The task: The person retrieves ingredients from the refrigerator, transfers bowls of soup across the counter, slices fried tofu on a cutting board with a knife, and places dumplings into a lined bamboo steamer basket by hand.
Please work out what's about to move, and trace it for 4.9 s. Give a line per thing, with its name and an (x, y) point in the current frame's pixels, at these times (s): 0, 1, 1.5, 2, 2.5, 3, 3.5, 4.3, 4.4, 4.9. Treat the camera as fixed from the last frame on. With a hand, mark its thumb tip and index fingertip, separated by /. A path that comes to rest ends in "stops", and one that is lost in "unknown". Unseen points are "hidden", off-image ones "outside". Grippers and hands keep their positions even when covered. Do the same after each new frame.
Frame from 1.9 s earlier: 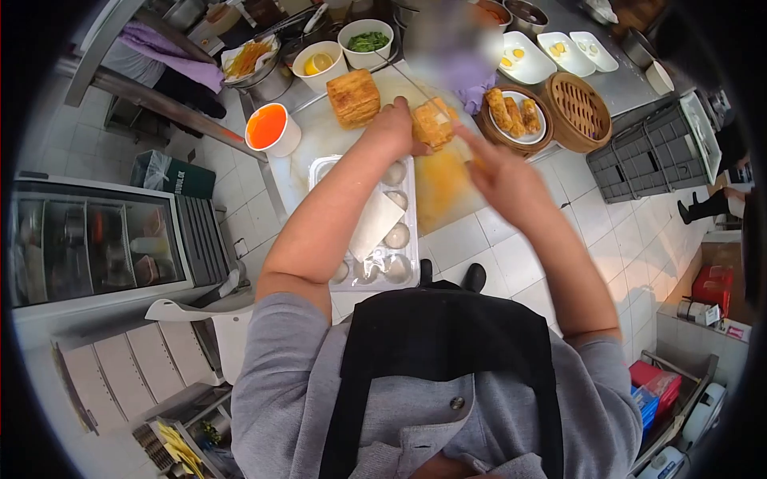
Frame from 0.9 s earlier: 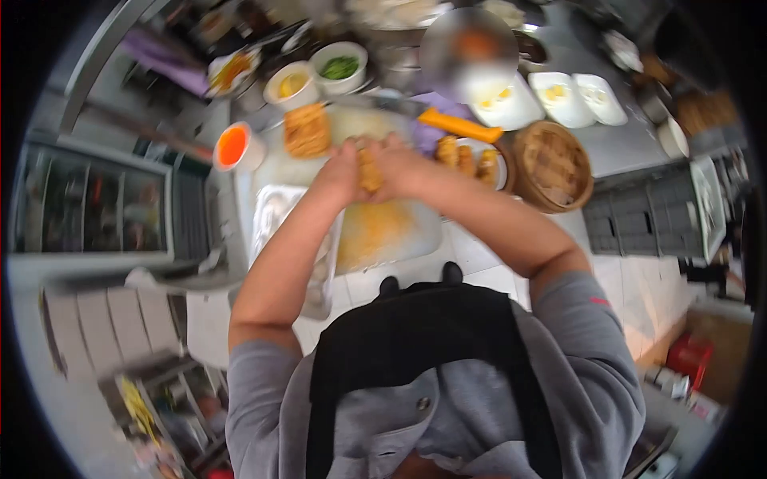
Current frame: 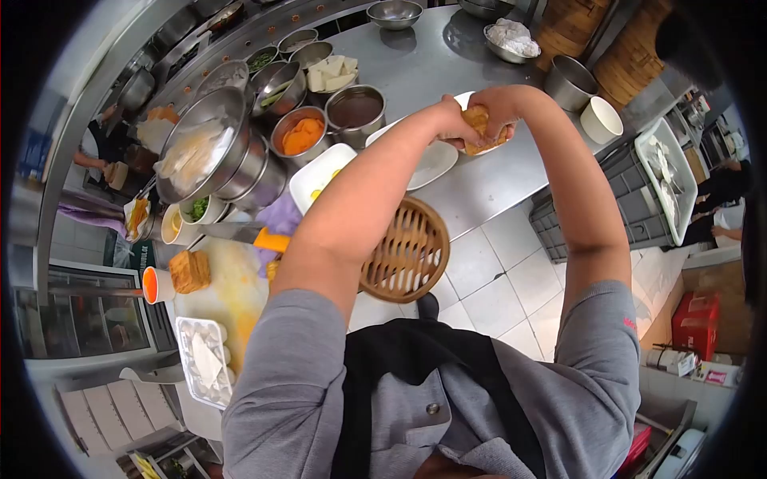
large knife with orange handle: (254, 236) (254, 236) (247, 229) (263, 361) (248, 345) (226, 297) (230, 321) (222, 301) (228, 311) (286, 404)
fried tofu block: (478, 126) (449, 144) stops
fried tofu block: (185, 271) (171, 267) (164, 265) (232, 281) (234, 279) (232, 279) (228, 286) stops
left hand: (483, 140)/(460, 121) (199, 271)/(173, 256) (159, 272)/(162, 259) (215, 280)/(213, 270) (238, 298)/(220, 271) (238, 300)/(221, 270) (233, 310)/(212, 280) (232, 304)/(215, 277) (233, 303)/(215, 275) (224, 303)/(222, 271)
right hand: (489, 143)/(474, 115) (305, 281)/(297, 269) (257, 234)/(248, 214) (266, 372)/(261, 341) (278, 378)/(257, 347) (251, 325)/(232, 297) (255, 353)/(234, 326) (246, 329)/(227, 301) (254, 341)/(234, 313) (308, 433)/(292, 400)

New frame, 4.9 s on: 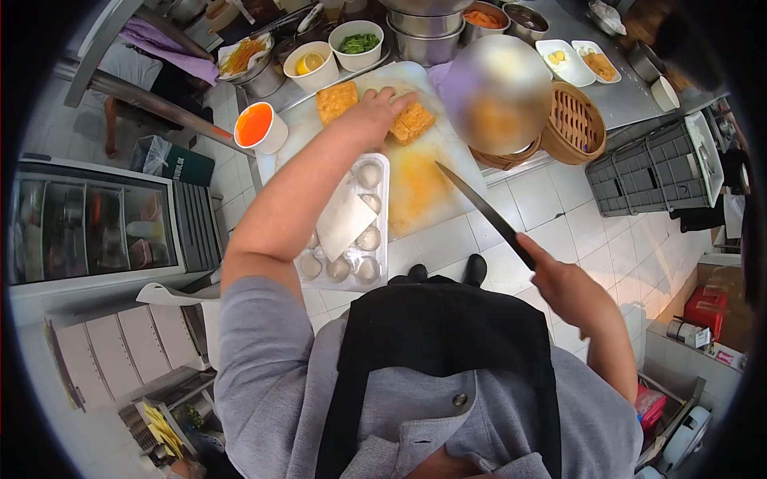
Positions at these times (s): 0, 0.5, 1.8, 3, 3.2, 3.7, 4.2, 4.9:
large knife with orange handle: (513, 238) (477, 178) (438, 143) (432, 150) (423, 137) (437, 168) (487, 91) (456, 66)
left hand: (389, 141)/(399, 101) (418, 142)/(391, 108) (415, 139)/(396, 103) (406, 143)/(385, 107) (406, 140)/(384, 107) (405, 143)/(383, 110) (412, 152)/(379, 113) (409, 154)/(379, 116)
right hand: (539, 275)/(526, 230) (494, 213)/(490, 167) (462, 182)/(451, 142) (453, 184)/(441, 141) (447, 178)/(434, 136) (456, 204)/(445, 163) (530, 122)/(500, 97) (432, 139)/(391, 99)

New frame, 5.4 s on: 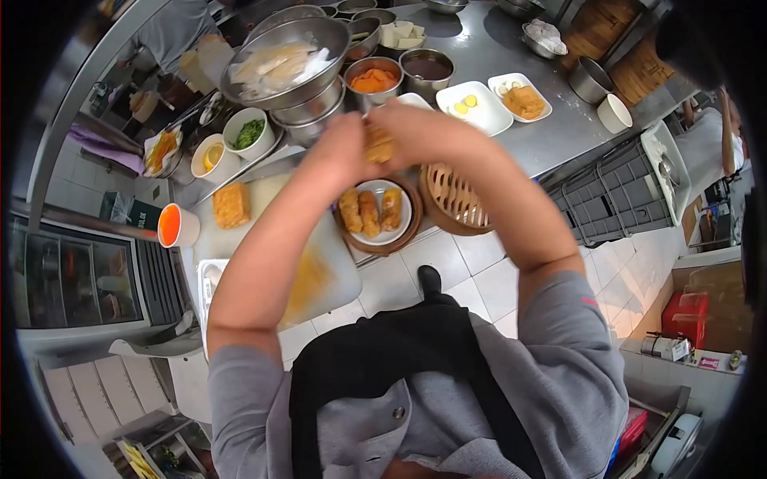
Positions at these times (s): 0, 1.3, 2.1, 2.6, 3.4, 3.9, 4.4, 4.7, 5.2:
large knife with orange handle: hidden (314, 157) (261, 236) (270, 230) (243, 233) (261, 236) (317, 266) (305, 258) (288, 265)
fried tofu block: (379, 143) (469, 117) stops
fried tofu block: (231, 205) (242, 193) (261, 210) (262, 207) (257, 208) (255, 210) (265, 203) stops
left hand: (381, 166)/(365, 132) (255, 209)/(230, 198) (267, 234)/(246, 210) (270, 231)/(247, 209) (267, 237)/(242, 214) (266, 241)/(239, 216) (266, 232)/(261, 185) (274, 227)/(248, 192) (269, 228)/(246, 194)
right hand: (388, 165)/(372, 128) (343, 150)/(327, 141) (298, 253)/(274, 223) (309, 254)/(284, 226) (280, 252)/(257, 225) (292, 255)/(268, 227) (339, 285)/(322, 244) (328, 279)/(310, 242) (318, 291)/(300, 250)

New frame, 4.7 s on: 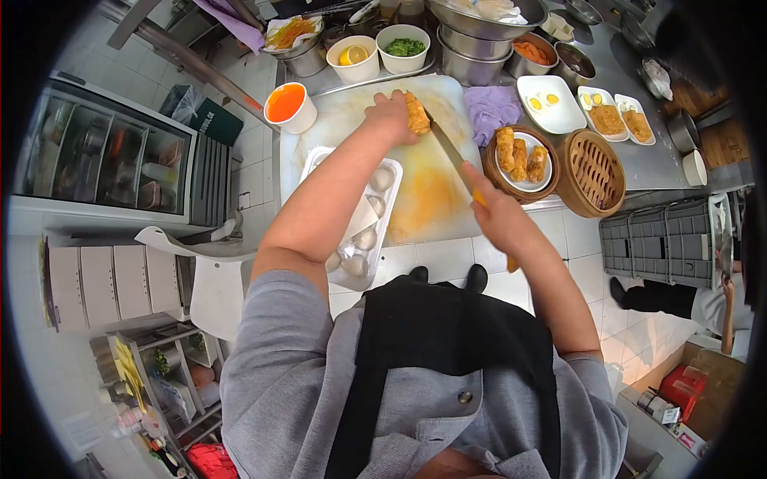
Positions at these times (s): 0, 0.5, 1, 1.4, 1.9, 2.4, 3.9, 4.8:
large knife with orange handle: (465, 174) (461, 172) (429, 132) (424, 136) (445, 179) (413, 131) (456, 174) (456, 174)
right hand: (478, 203)/(472, 162) (479, 208)/(475, 161) (442, 147)/(431, 110) (433, 167)/(426, 129) (456, 207)/(449, 159) (429, 163)/(421, 125) (438, 146)/(436, 125) (422, 137)/(409, 97)

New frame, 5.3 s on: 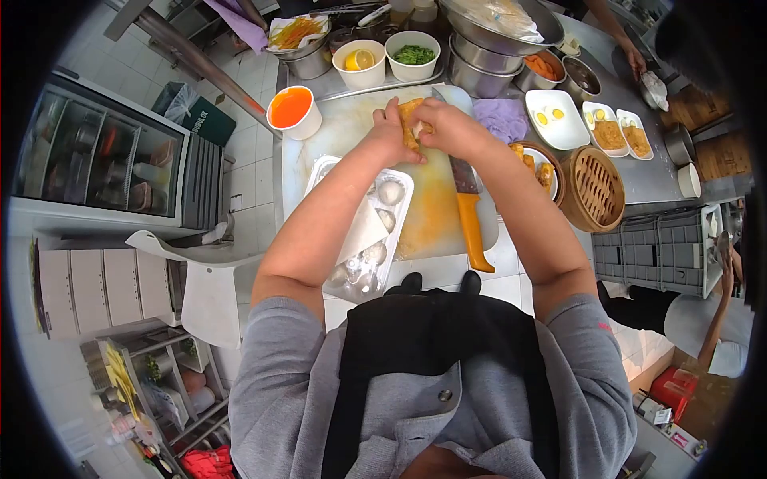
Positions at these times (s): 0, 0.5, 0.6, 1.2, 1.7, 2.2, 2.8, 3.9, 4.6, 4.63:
fried tofu block: (636, 140) (636, 140) (636, 140) (636, 140) (636, 140) (636, 140) (636, 140) (623, 63) stops
fried tofu block: (609, 135) (609, 135) (609, 135) (609, 135) (609, 135) (609, 135) (609, 135) (611, 134) (608, 105) (610, 102)
fried tofu block: (412, 122) (419, 121) (420, 119) (447, 104) (564, 125) (554, 127) (552, 122) (614, 68) (585, 45) (585, 45)
white square plate with egg halves: (634, 135) (634, 135) (634, 135) (634, 135) (634, 135) (634, 135) (633, 134) (620, 61) stops
white square plate with egg halves: (605, 129) (605, 129) (605, 129) (605, 129) (605, 129) (605, 129) (605, 129) (608, 130) (602, 101) (604, 97)
white square plate with egg halves: (557, 120) (557, 120) (557, 120) (557, 120) (557, 120) (553, 119) (544, 117) (610, 65) (581, 43) (581, 43)
left hand: (423, 158)/(394, 97) (426, 148)/(395, 100) (425, 144)/(398, 96) (463, 133)/(447, 73) (582, 141)/(559, 113) (535, 114)/(523, 103) (539, 120)/(527, 106) (607, 64)/(599, 60) (642, 67)/(629, 58) (647, 78)/(634, 68)
right hand: (425, 138)/(410, 118) (430, 145)/(430, 95) (429, 146)/(429, 91) (469, 129)/(461, 84) (584, 141)/(569, 123) (620, 128)/(617, 124) (648, 146)/(642, 145) (627, 140)/(617, 131) (619, 110)/(616, 114) (620, 105)/(616, 108)

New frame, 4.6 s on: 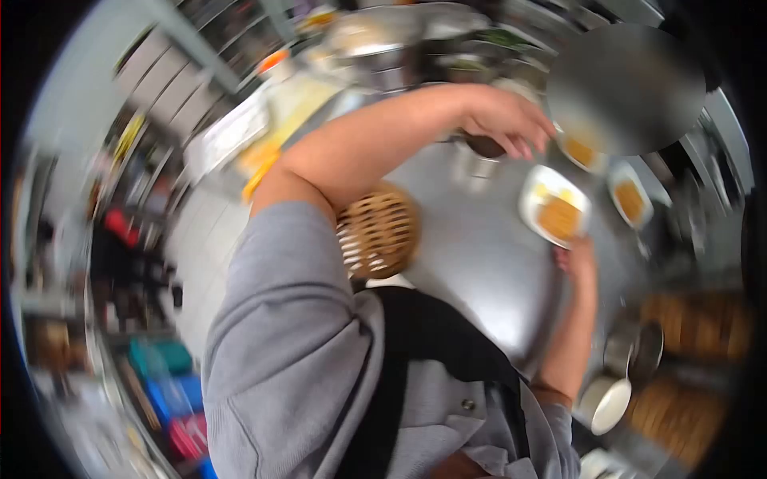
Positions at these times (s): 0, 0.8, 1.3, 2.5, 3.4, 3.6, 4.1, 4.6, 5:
large knife with orange handle: (276, 153) (276, 153) (276, 153) (276, 146) (225, 114) (224, 108) (222, 118) (241, 126) (258, 126)
fried tofu block: (558, 218) (579, 199) stops
white square plate with egg halves: (555, 207) (579, 193) stops
white plastic tray of dumplings: (228, 135) (228, 135) (228, 135) (265, 137) (283, 147) (280, 144) (282, 139) (269, 139) (264, 139)
left hand: (541, 140)/(546, 135) (237, 158)/(238, 148) (229, 191)/(231, 185) (220, 129)/(221, 127) (269, 103)/(268, 102) (266, 102)/(265, 102) (265, 102)/(261, 102) (246, 104)/(245, 100) (243, 107)/(243, 103)
right hand: (569, 229)/(563, 231) (370, 139)/(387, 123) (343, 123)/(350, 113) (256, 158)/(272, 143) (211, 122)/(215, 108) (210, 116)/(215, 105) (210, 129)/(220, 118) (223, 155)/(235, 127) (238, 131)/(244, 116)

